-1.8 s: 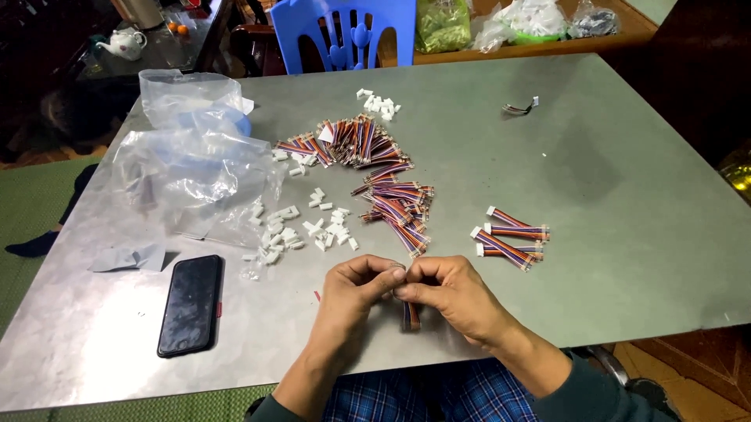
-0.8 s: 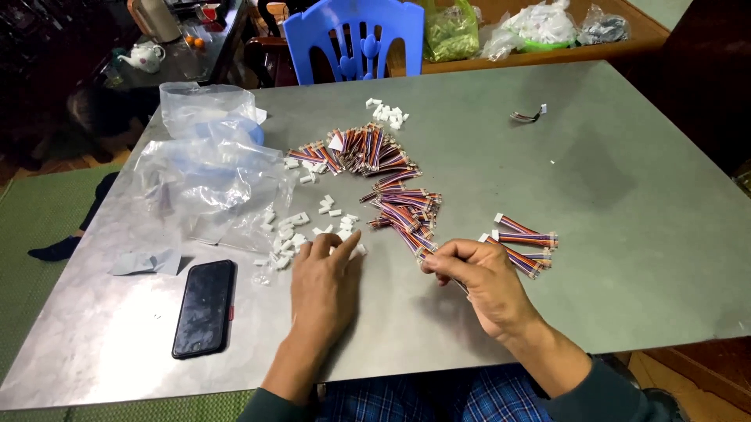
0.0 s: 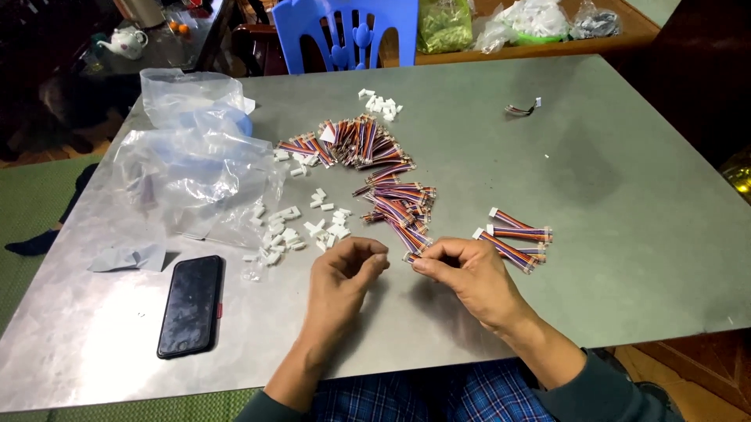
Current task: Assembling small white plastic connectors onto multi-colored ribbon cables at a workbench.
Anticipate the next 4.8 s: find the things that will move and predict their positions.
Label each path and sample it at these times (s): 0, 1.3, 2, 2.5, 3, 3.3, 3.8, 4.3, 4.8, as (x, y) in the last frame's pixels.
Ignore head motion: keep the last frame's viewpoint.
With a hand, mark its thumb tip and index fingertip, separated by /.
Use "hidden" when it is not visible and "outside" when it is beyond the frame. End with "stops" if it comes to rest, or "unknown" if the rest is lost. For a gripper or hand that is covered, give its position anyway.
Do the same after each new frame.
multicolored ribbon cable: (432, 265) (431, 272) stops
white plastic connector: (383, 259) (403, 264) (406, 270) (407, 272) (407, 275) (406, 274) (400, 297) stops
left hand: (385, 257)/(385, 249) (399, 260)/(410, 252) (405, 265)/(408, 257) (405, 266)/(409, 259) (406, 277)/(410, 264) (407, 277)/(410, 264) (409, 264)/(408, 256) (409, 268)/(408, 275) (397, 259)/(398, 279)
right hand: (414, 265)/(416, 270) (415, 270)/(412, 282) (416, 279)/(418, 288) (416, 279)/(419, 286) (420, 285)/(422, 292) (417, 284)/(421, 291) (415, 271)/(413, 274) (407, 279)/(413, 293) (410, 272)/(410, 285)

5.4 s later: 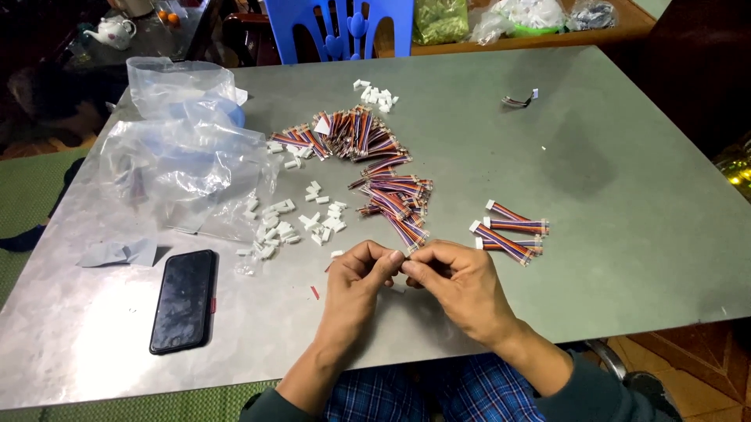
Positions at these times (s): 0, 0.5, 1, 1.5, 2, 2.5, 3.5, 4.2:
multicolored ribbon cable: (426, 267) (439, 257) (430, 259) (429, 261) (432, 263) stops
white plastic connector: (397, 290) (393, 270) (389, 253) (397, 253) (400, 256) (406, 261) stops
left hand: (401, 254)/(398, 270) (401, 283)/(399, 279) (392, 254)/(392, 252) (393, 251)/(402, 241) (396, 255)/(404, 245) (403, 260)/(405, 248) (401, 268)/(404, 253) (401, 270)/(405, 254)
right hand: (405, 265)/(405, 277) (420, 249)/(417, 257) (413, 254)/(407, 264) (410, 261)/(408, 268) (411, 262)/(408, 269) (415, 268)/(416, 279) stops

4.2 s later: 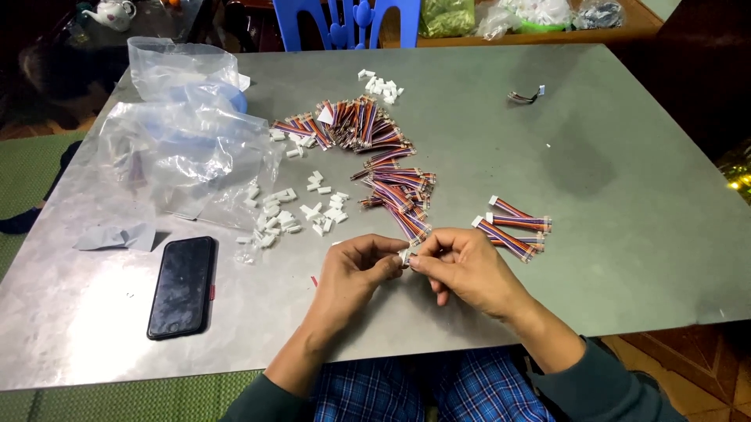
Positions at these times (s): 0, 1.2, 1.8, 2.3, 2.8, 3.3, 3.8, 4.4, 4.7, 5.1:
multicolored ribbon cable: (431, 261) (425, 262) (423, 261) (426, 263) (429, 265) (428, 269) (422, 266) (429, 278) (432, 279) (498, 214)
white plastic connector: (405, 257) (403, 255) (401, 256) (406, 251) (409, 251) (406, 255) (403, 248) (409, 251) (410, 255) (474, 207)
left hand: (402, 262)/(406, 247) (399, 259)/(404, 246) (397, 260)/(406, 245) (403, 246)/(407, 253) (406, 252)/(406, 265) (400, 248)/(400, 265) (395, 241)/(396, 263) (406, 245)/(401, 270) (406, 245)/(406, 268) (377, 229)/(390, 225)
right hand: (413, 264)/(417, 269) (411, 268)/(416, 268) (408, 264)/(403, 259) (409, 258)/(400, 264) (409, 261)/(404, 268) (408, 257)/(407, 266) (399, 257)/(402, 266) (408, 261)/(415, 275) (414, 261)/(413, 271) (470, 218)/(481, 207)

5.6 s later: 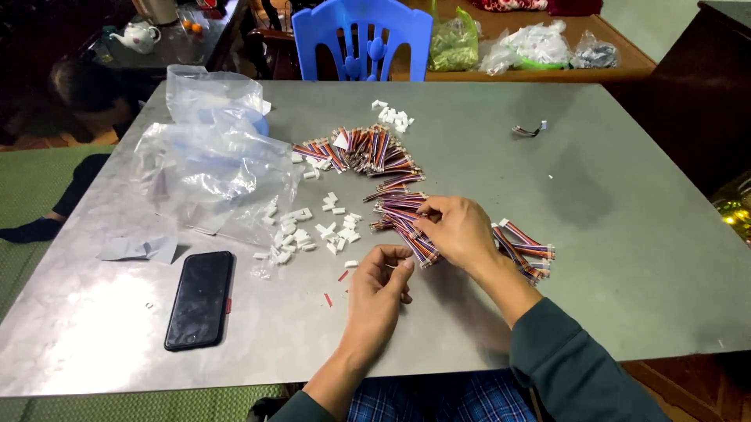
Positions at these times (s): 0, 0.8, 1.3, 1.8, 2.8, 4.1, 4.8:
multicolored ribbon cable: (413, 223) (409, 245) (433, 254) (441, 275) (428, 306) (444, 288) (456, 277)
left hand: (410, 261)/(413, 257) (417, 262)/(415, 268) (431, 279)/(431, 290) (439, 297)/(436, 306) (425, 284)/(414, 281) (425, 275)/(417, 280) (354, 264)/(353, 256)
right hand: (417, 221)/(420, 220) (417, 263)/(421, 264) (425, 270)/(426, 283) (434, 265)/(448, 280) (414, 300)/(421, 302) (420, 284)/(434, 303) (435, 266)/(437, 274)

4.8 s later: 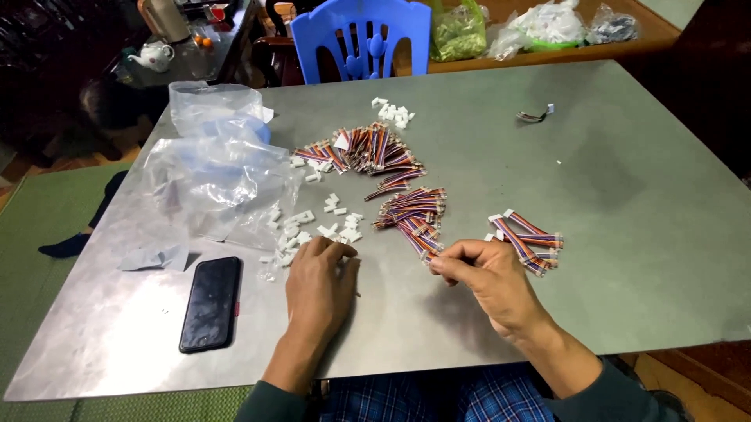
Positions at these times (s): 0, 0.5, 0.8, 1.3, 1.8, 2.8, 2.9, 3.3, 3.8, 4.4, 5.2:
multicolored ribbon cable: (453, 273) (447, 269) (442, 270) (444, 269) (440, 274) (443, 283) (442, 280) (439, 283) stops
white plastic connector: (347, 259) (396, 262) (397, 262) (399, 260) (411, 266) (419, 277) (416, 275) (416, 277) (416, 278) (416, 279) (409, 275)
left hand: (354, 265)/(353, 256) (401, 262)/(401, 255) (399, 261)/(400, 259) (396, 257)/(406, 248) (406, 262)/(418, 255) (421, 280)/(425, 263) (417, 280)/(420, 264) (416, 283)/(421, 267) (415, 283)/(421, 268) (412, 283)/(418, 268) (409, 282)/(415, 268)
right hand: (431, 263)/(434, 271) (430, 266)/(433, 279) (426, 268)/(431, 281) (426, 269)/(430, 281) (427, 272)/(423, 281) (429, 285)/(434, 294) (426, 283)/(427, 284) (424, 283)/(426, 286) (428, 277)/(426, 282) (426, 287)/(426, 288) (423, 279)/(412, 280)

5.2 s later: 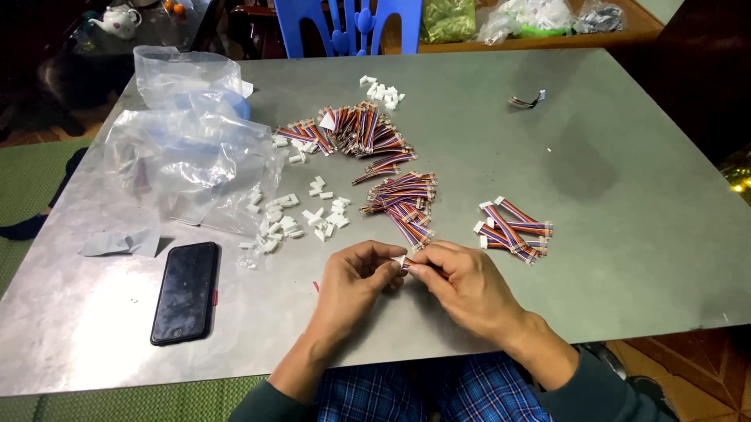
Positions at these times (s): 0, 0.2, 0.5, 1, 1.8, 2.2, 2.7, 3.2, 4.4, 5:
multicolored ribbon cable: (427, 270) (431, 266) (431, 269) (428, 268) hidden hidden (495, 219) stops
white plastic connector: (400, 263) (404, 256) (407, 256) (407, 259) hidden hidden (465, 212) stops
multicolored ribbon cable: hidden hidden hidden hidden (413, 224) (412, 208) (412, 239) (424, 239) (430, 301) (444, 267)
left hand: (399, 270)/(405, 254) (402, 257)/(409, 256) (406, 257)/(409, 271) (402, 252)/(404, 272) (395, 252)/(396, 242) (398, 241)/(405, 246) (412, 259)/(422, 267) (421, 266)/(421, 279) (424, 272)/(418, 271) (351, 237)/(325, 230)
right hand: (414, 267)/(403, 267) (414, 264)/(402, 270) (410, 267)/(406, 279) (412, 259)/(412, 271) (422, 242)/(431, 229) (425, 199)/(423, 194) (417, 252)/(417, 243) (413, 259)/(414, 266) (407, 295)/(418, 297) (418, 251)/(420, 263)

